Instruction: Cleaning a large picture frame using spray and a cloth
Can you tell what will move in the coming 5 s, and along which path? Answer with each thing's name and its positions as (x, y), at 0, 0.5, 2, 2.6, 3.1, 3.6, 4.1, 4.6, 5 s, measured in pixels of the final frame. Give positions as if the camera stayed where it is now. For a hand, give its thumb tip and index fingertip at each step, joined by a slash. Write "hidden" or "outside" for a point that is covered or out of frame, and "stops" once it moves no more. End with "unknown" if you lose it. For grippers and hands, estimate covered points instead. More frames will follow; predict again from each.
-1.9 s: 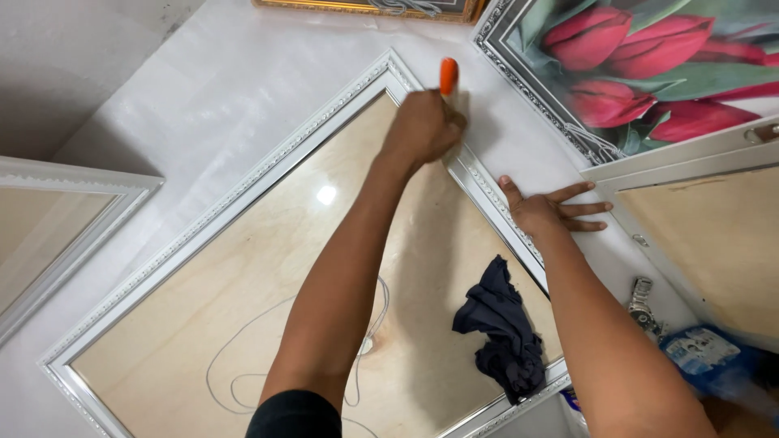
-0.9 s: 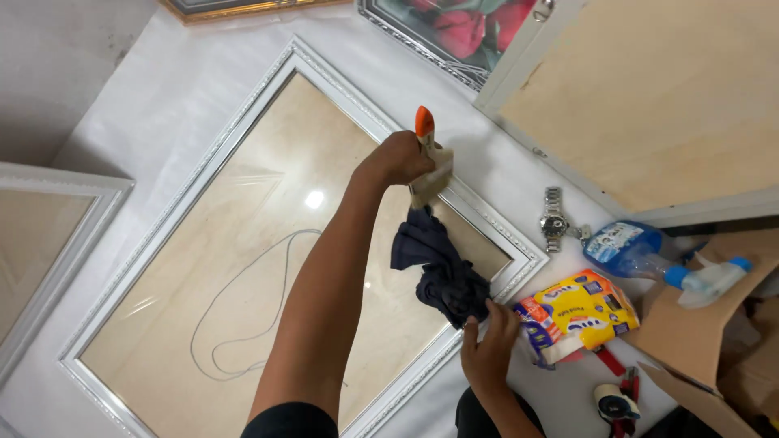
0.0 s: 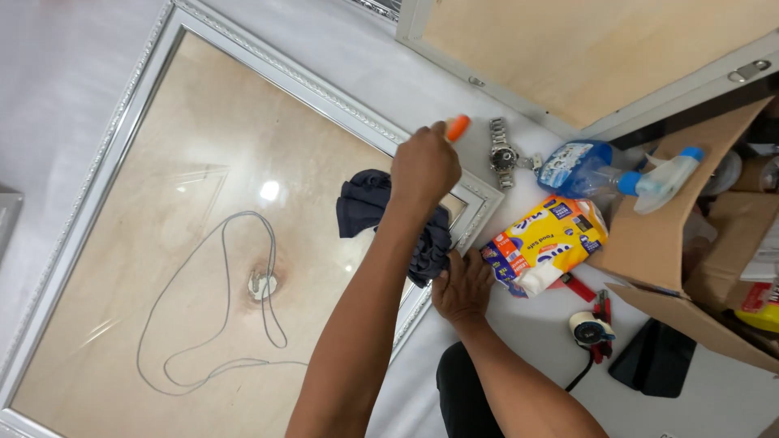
paintbrush with orange-tipped handle: (446, 136) (467, 159) (509, 201) (375, 420) (382, 326) (445, 159) (421, 187) hidden hidden
dark navy cloth: (380, 213) (380, 213) (380, 213) (380, 213) (380, 213) (380, 213) (302, 404) (394, 234) (274, 437)
left hand: (457, 156)/(458, 138) (470, 175)/(461, 174) (442, 406)/(408, 373) (376, 430)/outside (389, 399)/outside (378, 410)/outside (399, 398)/outside (388, 404)/outside (362, 435)/(371, 433)
right hand: (443, 270)/(450, 249) (444, 269)/(450, 247) (492, 209)/(501, 193) (379, 401)/(371, 379) (388, 323)/(390, 290) (450, 176)/(440, 136) (316, 426)/(288, 412) (359, 269)/(359, 244) outside

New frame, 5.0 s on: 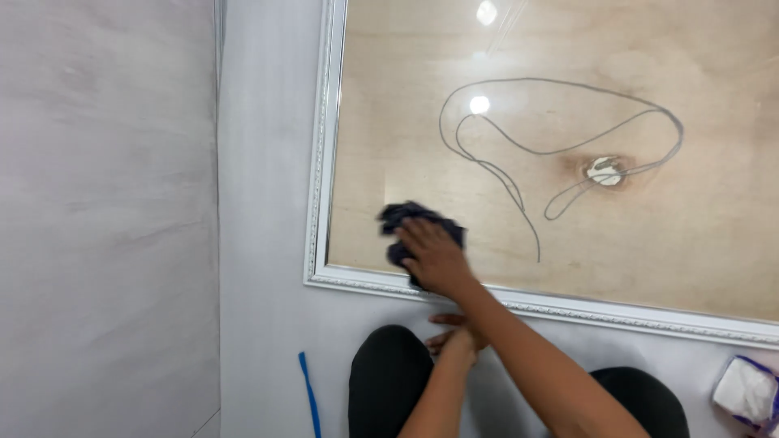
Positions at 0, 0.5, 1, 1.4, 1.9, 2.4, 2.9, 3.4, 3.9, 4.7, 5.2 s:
dark navy cloth: (416, 237) (490, 195) outside (343, 167) (372, 220) (351, 90) (714, 70) (437, 37) (515, 14) outside outside
left hand: (497, 320)/(466, 320) (299, 127)/(243, 145) (326, 134)/(251, 146) (326, 128)/(251, 142) (326, 137)/(251, 147) (318, 143)/(247, 148) (324, 142)/(251, 145) (313, 140)/(243, 140) (320, 145)/(247, 150) (322, 140)/(256, 148) (297, 144)/(260, 145)
right hand: (411, 255)/(409, 223) (464, 224)/(491, 196) (394, 18)/outside (361, 197)/(339, 181) (396, 244)/(374, 229) (352, 134)/(345, 100) (684, 80)/(727, 77) (430, 81)/(431, 52) (474, 69)/(497, 37) (582, 55)/(621, 18) (756, 123)/outside

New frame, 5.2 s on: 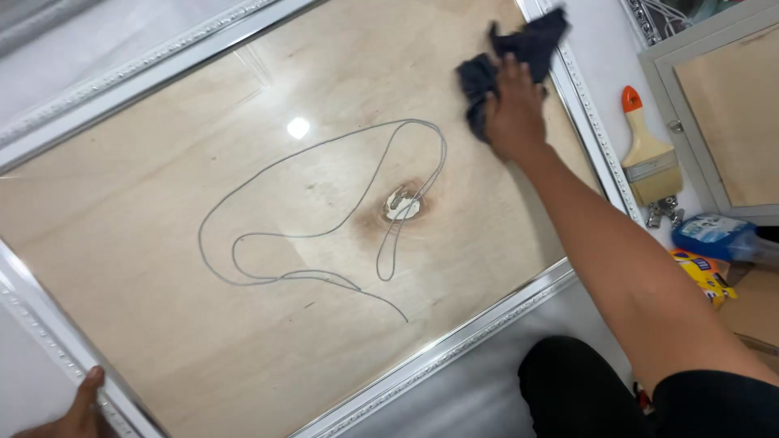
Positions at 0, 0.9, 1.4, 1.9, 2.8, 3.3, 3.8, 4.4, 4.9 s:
dark navy cloth: (511, 67) (476, 204) (573, 198) (497, 257) (559, 349) (572, 375) (590, 249) (593, 240) (586, 248)
left hand: (96, 369)/(46, 408) (348, 320)/(269, 318) (368, 318)/(278, 313) (366, 346)/(307, 337) (549, 382)/(521, 360) (541, 329)/(546, 332) (509, 341)/(438, 354) (512, 339)/(430, 360) (612, 360)/(500, 366)
right hand: (485, 106)/(495, 71) (448, 244)/(458, 214) (553, 232)/(564, 201) (502, 288)/(493, 261) (561, 364)/(565, 334) (596, 401)/(588, 380) (629, 242)/(628, 231) (633, 228)/(613, 222) (597, 261)/(593, 255)

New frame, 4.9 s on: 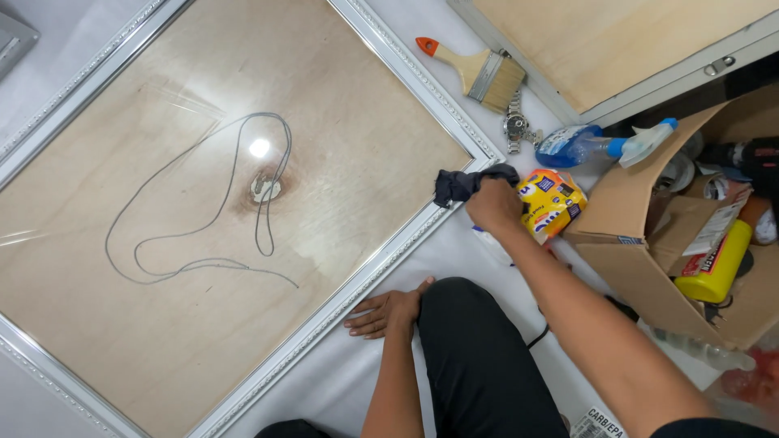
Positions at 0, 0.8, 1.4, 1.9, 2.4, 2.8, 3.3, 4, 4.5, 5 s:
dark navy cloth: (472, 184) (447, 210) (359, 305) (254, 400) outside outside outside (92, 430) (47, 352) outside
left hand: (443, 272)/(365, 303) (419, 293)/(362, 316) outside outside outside outside outside outside outside outside
right hand: (481, 193)/(484, 189) (468, 208)/(472, 195) (360, 317)/(366, 305) (247, 417)/(264, 410) outside outside outside outside outside outside

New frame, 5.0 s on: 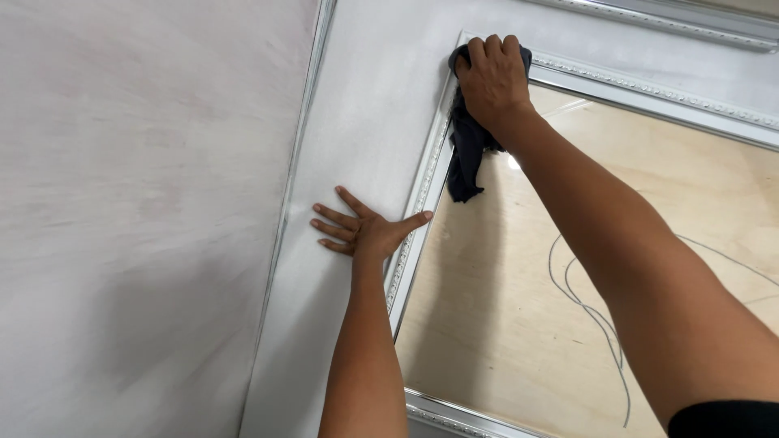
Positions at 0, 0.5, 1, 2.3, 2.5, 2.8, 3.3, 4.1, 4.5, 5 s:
dark navy cloth: (472, 128) (482, 121) (609, 139) outside outside outside outside outside (463, 385) (521, 255)
left hand: (432, 214)/(334, 191) (436, 220)/(340, 195) (405, 228)/(318, 201) (639, 341)/(598, 261) (642, 344)/(602, 263) (659, 356)/(617, 272) (582, 388)/(532, 325) (415, 375)/(363, 354) (428, 309)/(381, 289) (456, 245)/(391, 180)
right hand: (472, 70)/(475, 62) (513, 83)/(505, 63) (695, 137)/(682, 125) outside outside outside outside outside (443, 421)/(439, 402) (481, 299)/(488, 277)

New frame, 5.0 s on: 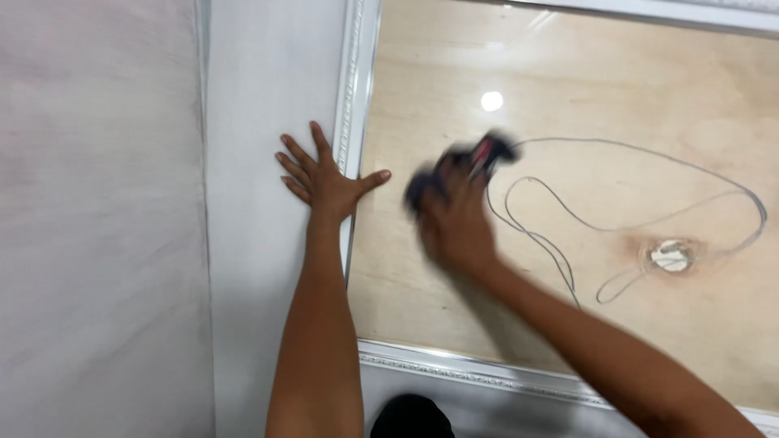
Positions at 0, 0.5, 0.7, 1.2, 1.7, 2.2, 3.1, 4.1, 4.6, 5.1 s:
dark navy cloth: (458, 170) (429, 11) (399, 118) (773, 78) (664, 101) (493, 112) (397, 207) (389, 244) (752, 286) (540, 255)
left hand: (390, 173)/(313, 121) (376, 169)/(294, 125) (372, 172)/(295, 126) (382, 167)/(300, 119) (373, 163)/(297, 117) (388, 157)/(313, 121) (385, 143)/(314, 118) (381, 165)/(312, 131) (375, 193)/(307, 145) (375, 202)/(313, 152)
right hand: (428, 221)/(431, 199) (397, 63)/(396, 30) (404, 150)/(395, 127) (720, 72)/(741, 62) (629, 143)/(634, 124) (468, 149)/(477, 136) (407, 255)/(399, 245) (389, 294)/(388, 279) (703, 249)/(738, 244) (559, 297)/(552, 279)

